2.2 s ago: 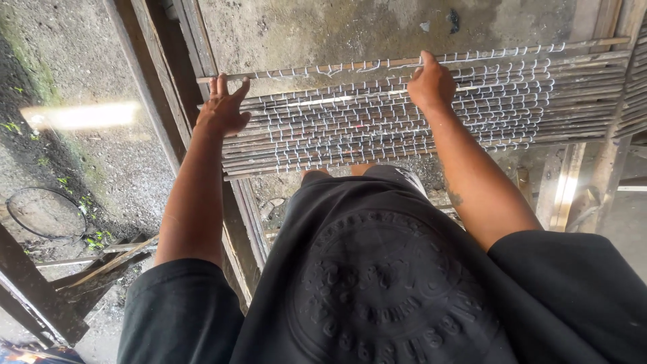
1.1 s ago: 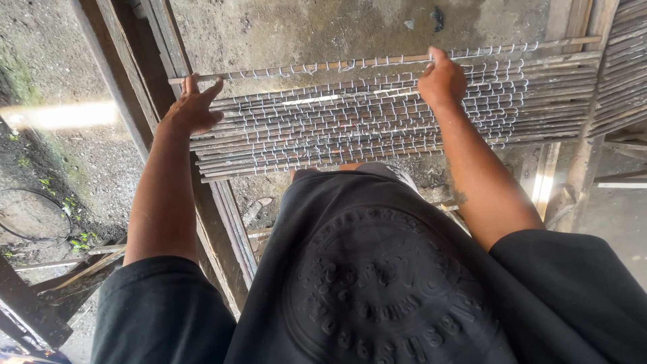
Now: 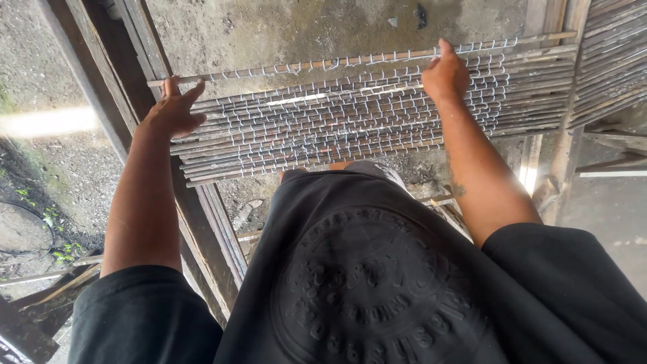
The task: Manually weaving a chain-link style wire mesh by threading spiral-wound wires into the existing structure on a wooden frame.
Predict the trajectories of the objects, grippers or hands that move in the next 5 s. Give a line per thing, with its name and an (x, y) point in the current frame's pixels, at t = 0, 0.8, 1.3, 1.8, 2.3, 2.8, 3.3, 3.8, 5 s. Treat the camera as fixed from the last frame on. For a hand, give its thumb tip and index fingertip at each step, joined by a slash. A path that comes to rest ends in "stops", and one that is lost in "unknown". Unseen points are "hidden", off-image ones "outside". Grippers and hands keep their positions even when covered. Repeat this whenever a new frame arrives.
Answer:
wooden rod with white strings: (362, 60) (359, 62) (356, 62) (356, 60) (350, 62) (349, 62) (347, 62) stops
right hand: (438, 65)/(444, 39) (445, 61)/(451, 37) (453, 66)/(450, 42) (442, 67)/(434, 43) (462, 63)/(456, 40) (479, 58)/(479, 32) (489, 65)/(484, 38) (506, 61)/(506, 30) (499, 59)/(489, 35)

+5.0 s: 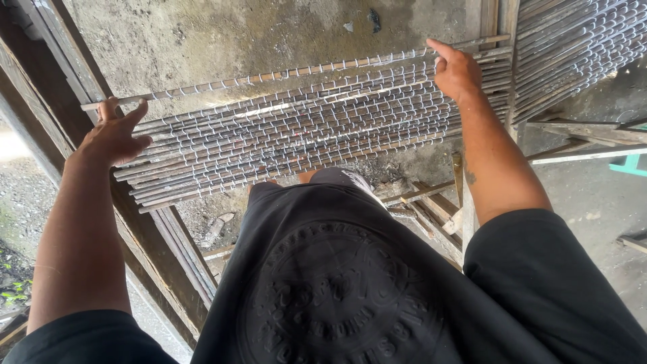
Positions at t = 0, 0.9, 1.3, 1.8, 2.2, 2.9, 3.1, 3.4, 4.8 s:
wooden rod with white strings: (295, 73) (316, 80) (315, 88) stops
left hand: (148, 141)/(148, 102) (128, 112)/(110, 83) (64, 8)/outside (73, 18)/(77, 12) (65, 32)/(74, 12) (85, 34)/(82, 12) (86, 34)/(84, 12) (84, 31)/(80, 11) (81, 27)/(74, 8)
right hand: (443, 62)/(432, 40) (461, 73)/(458, 48) (429, 161)/(432, 150) (337, 132)/(331, 121) (170, 38)/(186, 22) (139, 30)/(142, 48) (139, 27)/(143, 48) (144, 35)/(164, 24) (177, 21)/(202, 17)

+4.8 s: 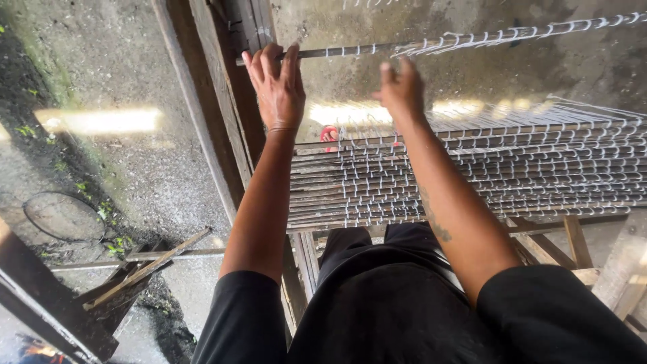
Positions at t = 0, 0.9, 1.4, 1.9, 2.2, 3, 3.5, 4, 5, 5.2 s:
wooden rod with white strings: (470, 38) (468, 40) (487, 37) (480, 39) (474, 39) (486, 35) (483, 37) (493, 34) stops
right hand: (385, 61)/(401, 53) (391, 53)/(383, 71) (441, 64)/(445, 53) (417, 58)/(410, 69) (420, 49)/(415, 70) (477, 47)/(491, 21) (448, 54)/(441, 65) (449, 43)/(442, 48) (471, 46)/(464, 59) (478, 32)/(462, 42)

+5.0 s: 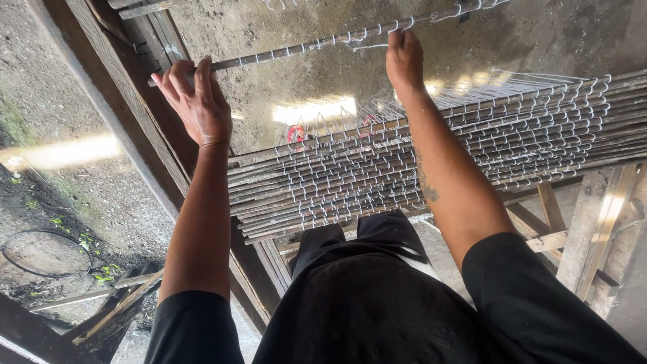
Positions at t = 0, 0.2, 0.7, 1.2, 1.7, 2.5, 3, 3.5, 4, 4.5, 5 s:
wooden rod with white strings: (404, 23) (405, 22) (413, 17) (418, 13) (437, 48) (444, 97) (442, 101) (446, 93) stops
left hand: (210, 69)/(210, 59) (210, 68)/(210, 59) (209, 56)/(211, 53) (204, 53)/(206, 52) (217, 84)/(219, 90) (245, 155)/(240, 136) (252, 164)/(239, 130) (250, 168)/(242, 131) (250, 168)/(245, 123) (258, 170)/(245, 125) (262, 169)/(247, 125)
right hand: (397, 33)/(393, 46) (398, 19)/(389, 30) (445, 22)/(430, 24) (425, 16)/(417, 40) (470, 86)/(468, 79) (487, 103)/(496, 72) (501, 104)/(508, 75) (506, 98)/(509, 66) (511, 100)/(504, 67) (507, 92)/(502, 63) (514, 102)/(508, 67)

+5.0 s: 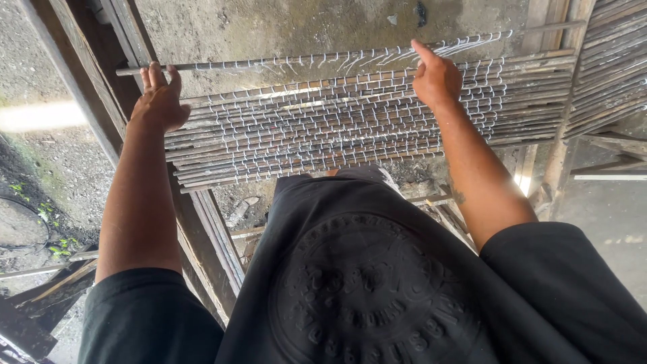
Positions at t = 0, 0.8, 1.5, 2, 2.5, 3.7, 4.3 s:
right hand: (423, 74)/(417, 41) (455, 53)/(457, 27) (446, 61)/(439, 37) (455, 43)/(453, 47) (444, 59)/(436, 42) (451, 60)/(447, 38) (471, 53)/(476, 28)

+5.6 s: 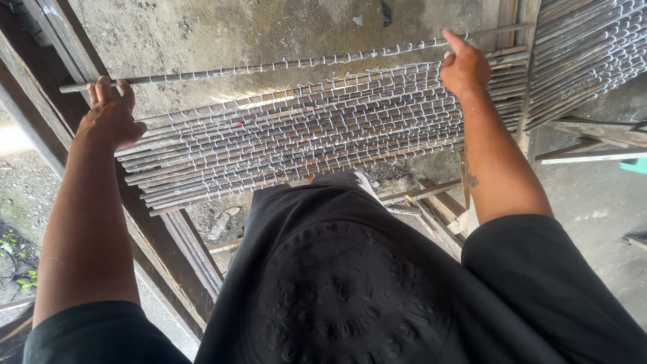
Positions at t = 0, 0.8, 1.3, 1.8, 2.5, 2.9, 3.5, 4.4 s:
wooden rod with white strings: (297, 64) (296, 61) (332, 74) (321, 83) stops
wooden rod with white strings: hidden hidden hidden hidden outside (255, 5) (247, 7) (243, 4)
left hand: (137, 128)/(126, 80) (132, 125)/(123, 78) (121, 100)/(111, 73) outside (81, 30)/(85, 12) (108, 39)/(102, 24) (113, 46)/(109, 24) (108, 38)/(99, 21)
right hand: (452, 58)/(448, 30) (477, 61)/(476, 24) (483, 76)/(488, 54) (427, 219)/(431, 211) (271, 90)/(263, 77) (174, 31)/(177, 14) (149, 34)/(158, 57) (176, 39)/(173, 50)

